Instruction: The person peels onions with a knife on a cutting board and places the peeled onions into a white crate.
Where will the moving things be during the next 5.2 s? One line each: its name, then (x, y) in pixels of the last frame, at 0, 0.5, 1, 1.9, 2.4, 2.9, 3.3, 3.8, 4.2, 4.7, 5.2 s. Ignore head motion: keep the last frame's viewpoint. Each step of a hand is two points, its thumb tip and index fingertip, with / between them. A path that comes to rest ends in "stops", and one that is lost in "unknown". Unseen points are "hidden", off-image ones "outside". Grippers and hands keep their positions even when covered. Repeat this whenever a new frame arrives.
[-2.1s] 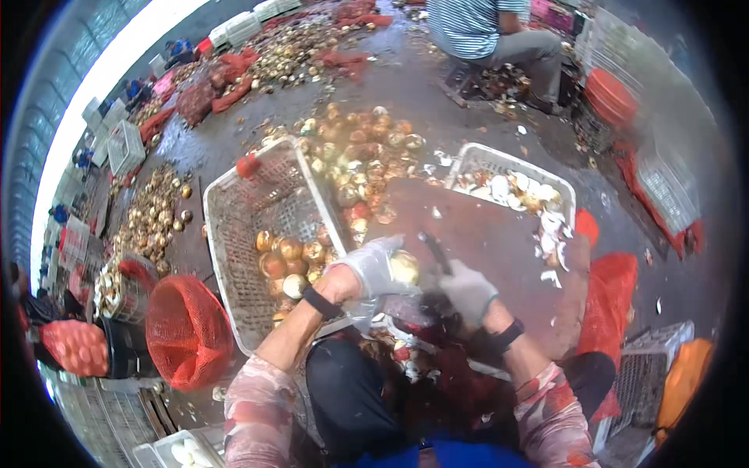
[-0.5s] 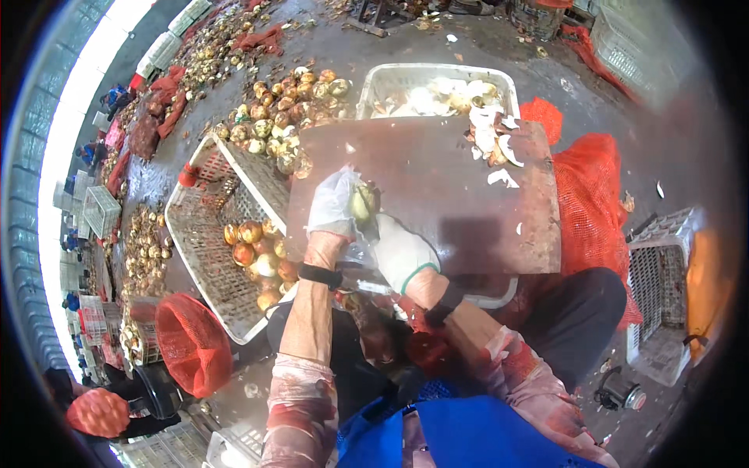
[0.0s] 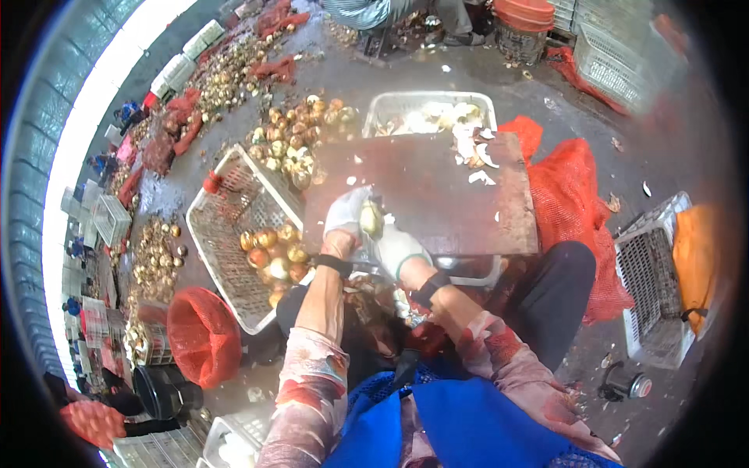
dark-bladed knife: (377, 225) (381, 221) (389, 230) (388, 238) (373, 234) (391, 221) (382, 235) (375, 243) (370, 250) (365, 246) (362, 226)
large onion: (371, 218) (369, 203) (361, 229) (359, 228) (360, 226) (358, 225) (353, 224) (348, 221) (346, 223) (341, 224) (350, 218)
left hand: (367, 190)/(374, 189) (364, 171)/(369, 177) (350, 217)/(349, 205) (348, 218)/(358, 200) (349, 215)/(349, 196) (344, 217)/(343, 195) (338, 205)/(341, 193) (335, 190)/(343, 192) (333, 198)/(335, 194) (331, 206)/(323, 200) (355, 222)/(330, 193)
right hand: (376, 234)/(385, 235) (382, 234)/(386, 232) (383, 248)/(388, 247) (392, 255)/(394, 252) (374, 259)/(382, 249) (390, 240)/(397, 235) (387, 256)/(391, 251) (382, 264)/(387, 250) (375, 262)/(381, 256) (366, 259)/(374, 253) (370, 246)/(376, 241)

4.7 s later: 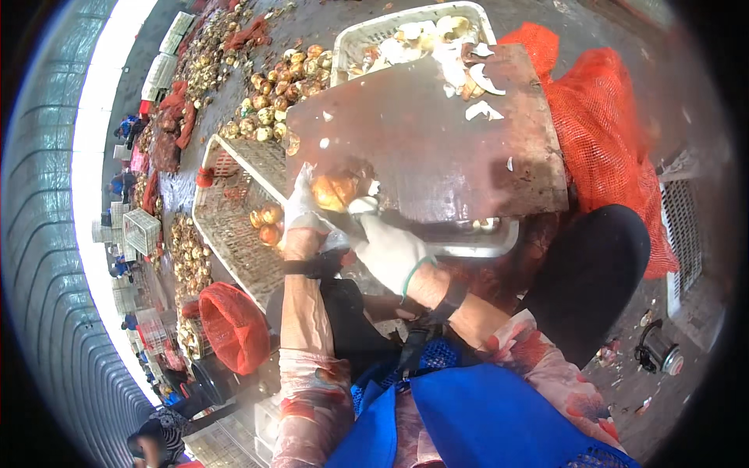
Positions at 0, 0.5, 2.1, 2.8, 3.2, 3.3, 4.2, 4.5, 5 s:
dark-bladed knife: (353, 220) (349, 195) (359, 197) (392, 199) (382, 182) (379, 188) (390, 195) (378, 190) (386, 180)
large onion: (335, 191) (344, 181) (349, 198) (356, 191) (356, 195) (358, 194) (360, 194) (348, 201) (361, 205)
left hand: (316, 176)/(312, 167) (349, 185)/(317, 158) (358, 204)/(346, 166) (364, 193)/(347, 166) (359, 203)/(349, 168) (359, 201)/(349, 172) (363, 211)/(347, 165) (343, 193)/(339, 176) (364, 208)/(351, 181)
right hand: (354, 237)/(366, 224) (360, 218)/(370, 207) (377, 225)/(383, 212) (395, 219)/(407, 211) (384, 204)/(385, 211) (383, 216)/(387, 214) (396, 217)/(402, 209) (377, 214)/(385, 206) (378, 204)/(379, 191)

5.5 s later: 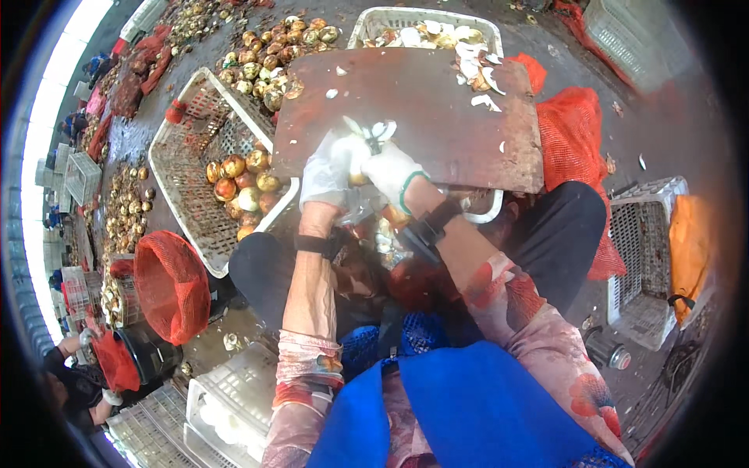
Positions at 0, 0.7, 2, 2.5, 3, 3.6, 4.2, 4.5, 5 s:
dark-bladed knife: (371, 142) (376, 146) hidden (383, 111) (365, 116) (375, 125) (375, 121) (371, 96) (371, 106)
large onion: (353, 160) (356, 155) (362, 132) (338, 135) (349, 139) (342, 132) (355, 134) (356, 118) (353, 128)
left hand: (355, 158)/(348, 138) (355, 169)/(346, 138) (372, 125)/(355, 95) (334, 141)/(326, 114) (343, 134)/(346, 117) (349, 153)/(338, 115) (367, 148)/(354, 115) (368, 135)/(361, 113) (374, 137)/(374, 116)
right hand: (363, 158)/(366, 152) (370, 160)/(383, 152) (379, 125)/(387, 126) (384, 129)/(391, 129) (372, 138)/(379, 131) (385, 137)/(394, 134) (370, 139)/(375, 139) (371, 124)/(379, 126) (377, 140)/(377, 138)

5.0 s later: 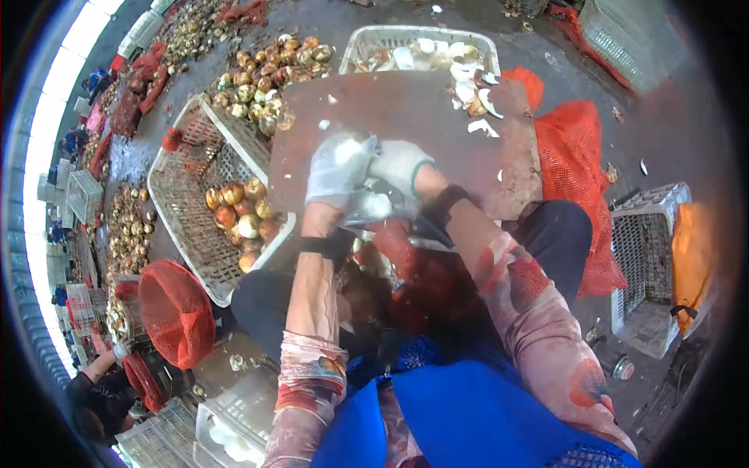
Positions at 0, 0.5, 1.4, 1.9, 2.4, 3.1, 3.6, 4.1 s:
dark-bladed knife: (368, 133) (368, 142) hidden hidden (382, 85) (420, 68) (384, 60) (460, 59)
large onion: (350, 157) (342, 162) (340, 137) (305, 134) (300, 119) (384, 104) (337, 101) (308, 54)
left hand: (372, 165)/(371, 143) (341, 172)/(337, 143) (363, 137)/(333, 112) (306, 122)/(313, 108) (277, 114)/(290, 74) (409, 105)/(365, 53) (312, 85)/(328, 81) outside
right hand: (375, 168)/(375, 165) (368, 151)/(375, 150) (370, 153)/(374, 151) (375, 142)/(386, 140) (377, 146)/(365, 121) (421, 121)/(420, 107) (379, 134)/(371, 116) (443, 134)/(428, 94)

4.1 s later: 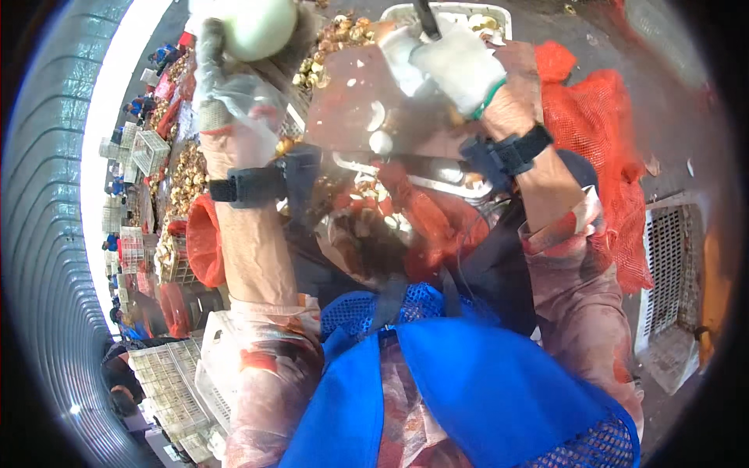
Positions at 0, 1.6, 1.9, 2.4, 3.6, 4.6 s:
dark-bladed knife: (426, 16) (348, 106) (381, 63) (343, 116) (415, 36) (387, 34)
large onion: (258, 23) (342, 105) (330, 112) (336, 106) (328, 99) (330, 79)
left hand: (192, 15)/(265, 0) (348, 124)/(348, 103) (306, 102)/(343, 92) (340, 119)/(342, 100) (333, 103)/(346, 90) (325, 90)/(342, 79)
right hand: (418, 76)/(404, 47) (374, 106)/(381, 92) (407, 71)/(405, 59) (380, 108)/(374, 93) (419, 55)/(430, 43) (383, 73)/(387, 79)

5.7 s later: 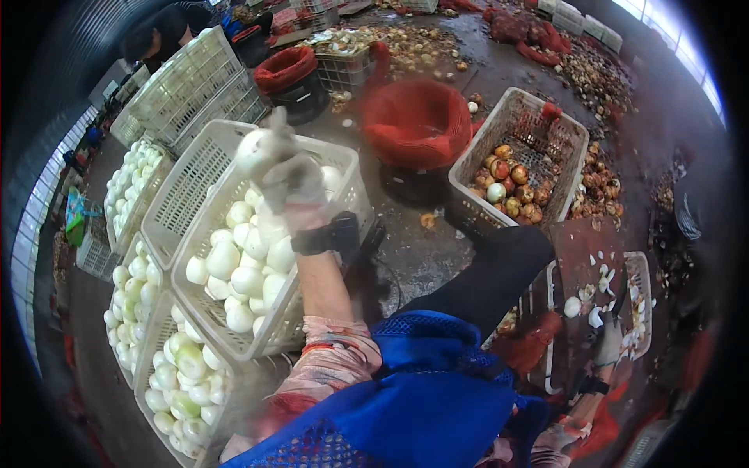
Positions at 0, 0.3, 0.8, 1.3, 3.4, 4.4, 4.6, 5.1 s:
dark-bladed knife: (620, 298) (621, 319) (596, 299) (591, 308) (641, 279) (587, 305) stops
pale greenish onion: (496, 192) (496, 192) (496, 192) hidden (527, 185) (588, 273) stops
left hand: (254, 160)/(262, 139) (382, 115)/(420, 111) (520, 131)/(527, 149) (514, 179)/(513, 174) (513, 168)/(517, 173) (591, 261)/(594, 260) stops
right hand: (609, 311)/(602, 312) (612, 321)/(606, 322) (587, 317)/(578, 324) (581, 322)/(579, 326) (620, 286)/(615, 287) (581, 325)/(576, 328) stops

